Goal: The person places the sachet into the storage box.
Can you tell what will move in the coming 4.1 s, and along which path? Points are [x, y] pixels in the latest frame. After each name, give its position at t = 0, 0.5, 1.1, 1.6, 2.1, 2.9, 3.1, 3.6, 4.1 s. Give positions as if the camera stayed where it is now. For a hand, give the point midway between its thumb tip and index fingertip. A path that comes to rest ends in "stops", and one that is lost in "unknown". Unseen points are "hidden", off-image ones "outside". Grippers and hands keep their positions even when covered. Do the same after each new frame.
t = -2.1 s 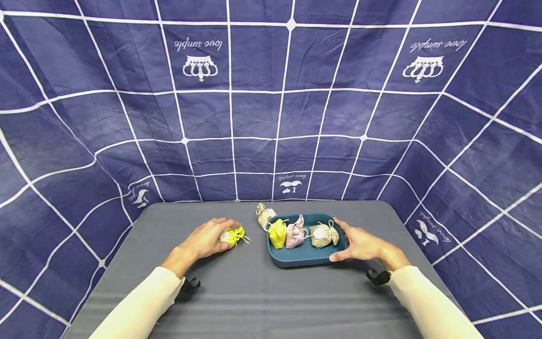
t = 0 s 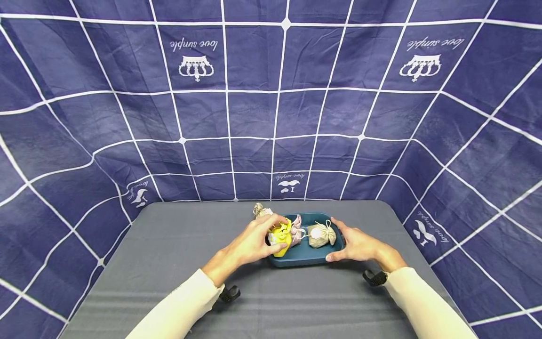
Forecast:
left hand: [284, 238] [285, 245] [279, 251] [280, 251] [267, 232] [259, 215] [260, 218] [257, 224] [256, 225]

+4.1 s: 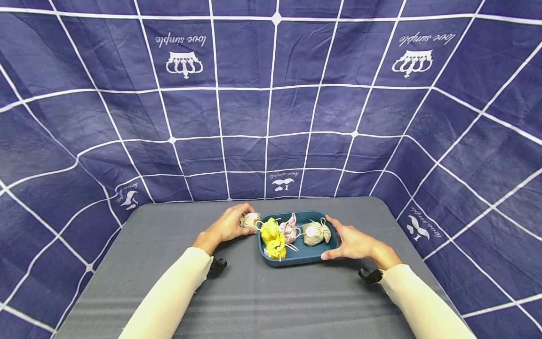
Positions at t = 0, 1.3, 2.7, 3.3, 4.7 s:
beige drawstring sachet: [250, 220] [242, 214] [293, 228] [304, 236] [302, 242]
left hand: [250, 225] [240, 214] [292, 228] [305, 236] [306, 241]

